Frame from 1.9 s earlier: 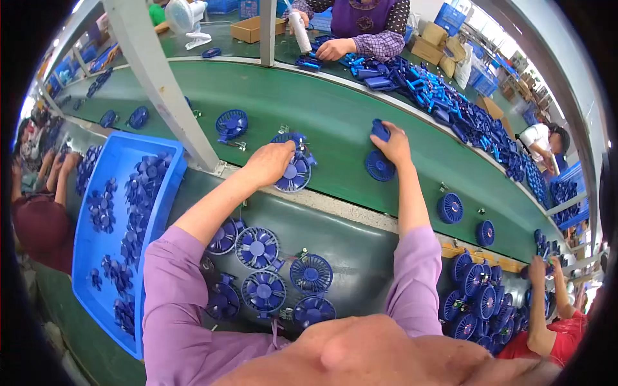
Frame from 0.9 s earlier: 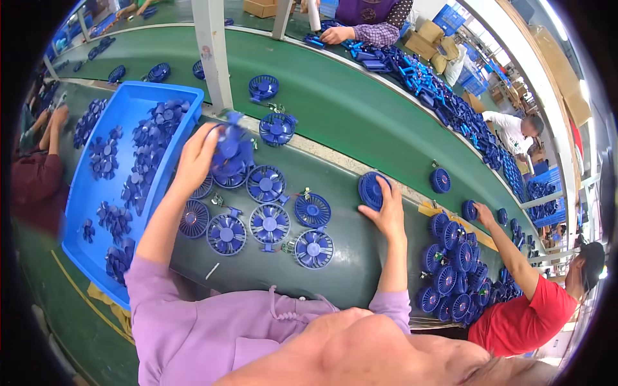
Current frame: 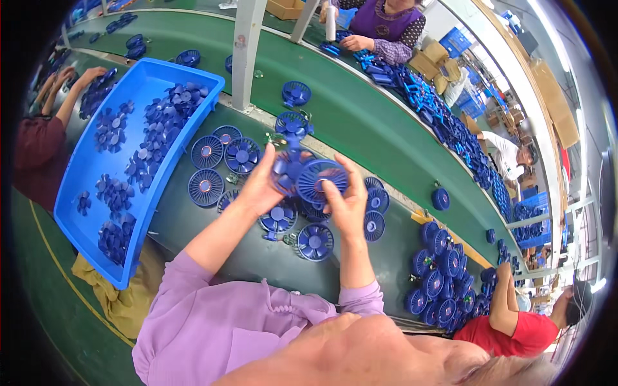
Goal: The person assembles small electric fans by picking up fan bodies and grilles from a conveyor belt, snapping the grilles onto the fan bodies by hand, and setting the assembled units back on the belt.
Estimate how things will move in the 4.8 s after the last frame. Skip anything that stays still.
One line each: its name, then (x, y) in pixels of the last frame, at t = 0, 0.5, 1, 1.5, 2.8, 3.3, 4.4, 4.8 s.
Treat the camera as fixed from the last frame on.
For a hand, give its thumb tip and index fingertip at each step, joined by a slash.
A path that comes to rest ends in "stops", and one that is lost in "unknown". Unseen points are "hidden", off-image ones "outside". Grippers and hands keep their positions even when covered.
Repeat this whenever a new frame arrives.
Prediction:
blue fan body: (289, 172) (300, 173) (310, 164) (424, 176) (424, 176) (424, 176) (424, 176) hidden
round blue fan grille: (322, 181) (307, 174) (317, 164) (424, 176) (424, 176) (424, 176) (424, 176) hidden
blue fan body: (295, 94) (295, 94) (295, 94) (325, 109) (331, 165) (324, 170) (328, 160) (382, 162)
round blue fan grille: (377, 200) (377, 200) (377, 200) (377, 200) (345, 167) (331, 171) (331, 160) (382, 163)
left hand: (270, 145)/(297, 148) (287, 151)/(310, 154) (309, 167)/(303, 146) (327, 106)/(338, 98) (329, 139)/(344, 143) (325, 141)/(340, 148) (343, 160)/(341, 145) (344, 131)/(346, 114)
right hand: (329, 183)/(340, 162) (294, 200)/(317, 151) (315, 181)/(320, 148) (370, 188)/(392, 172) (365, 157)/(363, 146) (323, 179)/(342, 145) (353, 161)/(339, 142) (379, 163)/(402, 154)

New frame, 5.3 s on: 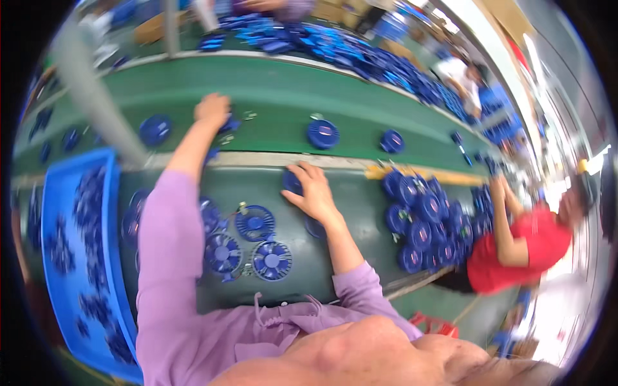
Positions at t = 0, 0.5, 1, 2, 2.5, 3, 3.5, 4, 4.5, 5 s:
blue fan body: (226, 123) (284, 156) (321, 215) (320, 239) (331, 248) (344, 154) (417, 165) stops
round blue fan grille: (295, 180) (344, 183) (309, 208) (318, 234) (328, 244) (342, 152) (417, 165) stops
blue fan body: (154, 129) (154, 129) (154, 129) (154, 129) (154, 129) (154, 129) (225, 126) (238, 119) (233, 169) (232, 183)
round blue fan grille: (315, 225) (315, 225) (315, 225) (315, 225) (315, 225) (315, 225) (321, 219) (311, 159) (261, 182) (254, 197)
left hand: (225, 105)/(225, 103) (238, 154)/(241, 131) (226, 167)/(244, 156) (225, 176)/(219, 157) (239, 187)/(222, 160) (212, 162)/(205, 136) (220, 125)/(208, 115) (229, 113)/(226, 109) (221, 156)/(244, 149) (242, 194)/(230, 172)
right hand: (289, 192)/(294, 164) (291, 160)/(293, 137) (260, 182)/(268, 154) (248, 231)/(246, 163) (238, 203)/(228, 169) (320, 143)/(351, 126) (312, 234)/(314, 202) (314, 151)/(306, 130) (253, 175)/(253, 151) (258, 203)/(238, 161)

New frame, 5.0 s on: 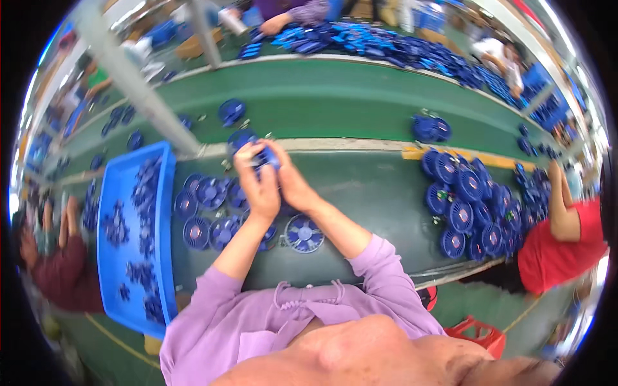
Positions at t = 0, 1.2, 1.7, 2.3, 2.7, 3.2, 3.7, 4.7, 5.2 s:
blue fan body: (263, 157) (391, 131) stops
round blue fan grille: (267, 157) (391, 131) stops
blue fan body: (232, 112) (254, 108) (258, 109) (287, 152) (274, 155) (287, 146) (287, 149) (347, 119) (347, 119)
round blue fan grille: (290, 198) (290, 198) (288, 172) (300, 142) (282, 154) (290, 146) (290, 150) (347, 119) (347, 119)
blue fan body: hidden (200, 122) (200, 122) (200, 122) (200, 122) (200, 122) (200, 122) (251, 125) (170, 139)
left hand: (269, 164)/(260, 148) (249, 108)/(248, 94) (257, 97)/(254, 93) (270, 126)/(289, 131) (255, 138)/(270, 128) (290, 155)/(279, 133) (292, 156)/(283, 134) (245, 114)/(242, 112) (154, 147)/(166, 141)
right hand: (279, 169)/(266, 138) (308, 163)/(317, 138) (297, 174)/(286, 157) (309, 144)/(308, 118) (278, 179)/(286, 131) (305, 142)/(278, 139) (300, 148)/(278, 142) (245, 183)/(238, 170) (195, 215)/(175, 191)

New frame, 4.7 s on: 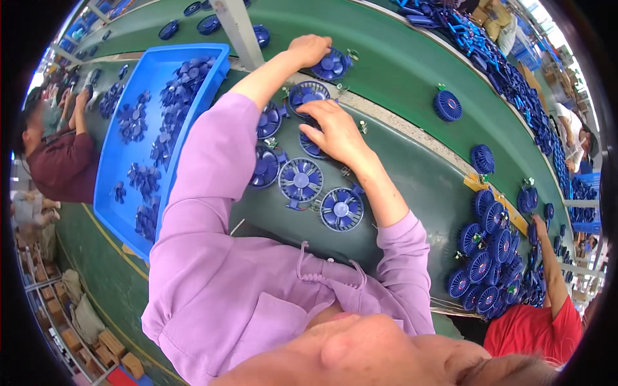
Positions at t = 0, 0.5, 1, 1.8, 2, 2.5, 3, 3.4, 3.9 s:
blue fan body: (330, 64) (229, 44) (223, 72) (269, 118) (277, 125) (267, 127) (342, 84) (486, 114) (486, 114)
round blue fan grille: (221, 130) (216, 129) (242, 125) (267, 119) (282, 126) (274, 130) (345, 83) (486, 114) (486, 114)
blue fan body: hidden hidden hidden (274, 54) (274, 54) (274, 54) (274, 54) (329, 54) (329, 61)
left hand: (328, 50)/(325, 46) (209, 47)/(227, 44) (204, 70)/(232, 55) (274, 85)/(301, 83) (272, 90)/(302, 84) (264, 102)/(284, 83) (329, 85)/(319, 62) (321, 40)/(316, 38) (326, 44)/(322, 43)
right hand: (305, 128)/(303, 110) (227, 136)/(215, 102) (263, 108)/(272, 93) (289, 122)/(300, 78) (298, 135)/(314, 83) (294, 137)/(307, 85) (356, 73)/(361, 61) (302, 86)/(308, 72) (249, 110)/(254, 87)

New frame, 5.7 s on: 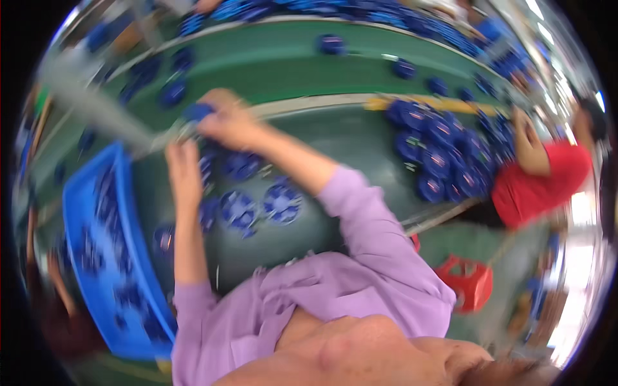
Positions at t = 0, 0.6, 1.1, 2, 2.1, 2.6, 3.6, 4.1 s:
blue fan body: (198, 116) (359, 65) stops
round blue fan grille: (200, 114) (359, 65) stops
blue fan body: (173, 93) (173, 93) (173, 93) (216, 83) (228, 86) (232, 101) (196, 146) (199, 140)
round blue fan grille: (166, 252) (166, 252) (148, 173) (213, 81) (225, 84) (231, 99) (201, 141) (203, 136)
round blue fan grille: hidden hidden (166, 253) (200, 186) (247, 171) (282, 180) stops
blue fan body: (282, 203) (282, 203) (282, 203) (282, 203) (282, 203) (256, 213) (203, 210) (203, 210)
blue fan body: (238, 209) (238, 209) (238, 209) (238, 209) (238, 209) (217, 220) (176, 235) (176, 235)
left hand: (170, 157)/(174, 145) (124, 224)/(126, 211) (124, 226)/(121, 213) (222, 195)/(199, 160) (262, 188)/(252, 150) (284, 217)/(285, 184) (197, 152)/(184, 139) (206, 147)/(185, 133)
right hand: (190, 142)/(188, 119) (183, 244)/(153, 226) (160, 185)/(143, 157) (212, 94)/(214, 69) (226, 96)/(228, 69) (232, 115)/(231, 87) (219, 164)/(200, 129) (228, 141)/(202, 120)

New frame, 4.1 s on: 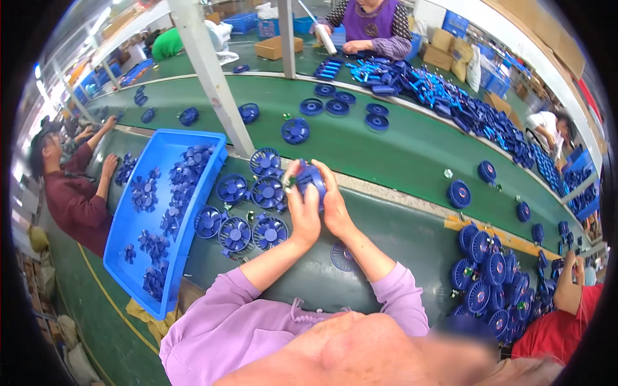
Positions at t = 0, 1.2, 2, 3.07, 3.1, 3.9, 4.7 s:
blue fan body: (307, 181) (415, 161) (440, 166) stops
round blue fan grille: (313, 181) (415, 161) (440, 166) stops
blue fan body: (295, 130) (295, 130) (295, 130) (295, 130) (295, 130) (295, 130) (365, 183)
round blue fan grille: (377, 123) (377, 123) (393, 130) (343, 219) stops
round blue fan grille: (378, 110) (378, 110) (395, 134) (406, 244) stops
round blue fan grille: (337, 108) (337, 108) (337, 108) (379, 125) (378, 127) (414, 196) (379, 188)
round blue fan grille: (311, 107) (311, 107) (311, 107) (361, 126) (363, 131) (375, 254) (375, 254)
round blue fan grille: (324, 91) (324, 91) (324, 91) (371, 113) (371, 117) (387, 203) hidden
left hand: (308, 186)/(297, 163) (345, 225)/(349, 208) (341, 236)/(346, 222) (342, 232)/(337, 205) (341, 232)/(336, 204) (356, 179)/(346, 155) (354, 162)/(365, 165)
right hand: (327, 194)/(316, 162) (402, 164)/(423, 151) (393, 145)/(403, 142) (377, 127)/(385, 123) (377, 131)/(385, 128) (413, 192)/(423, 182) (369, 189)/(381, 185)

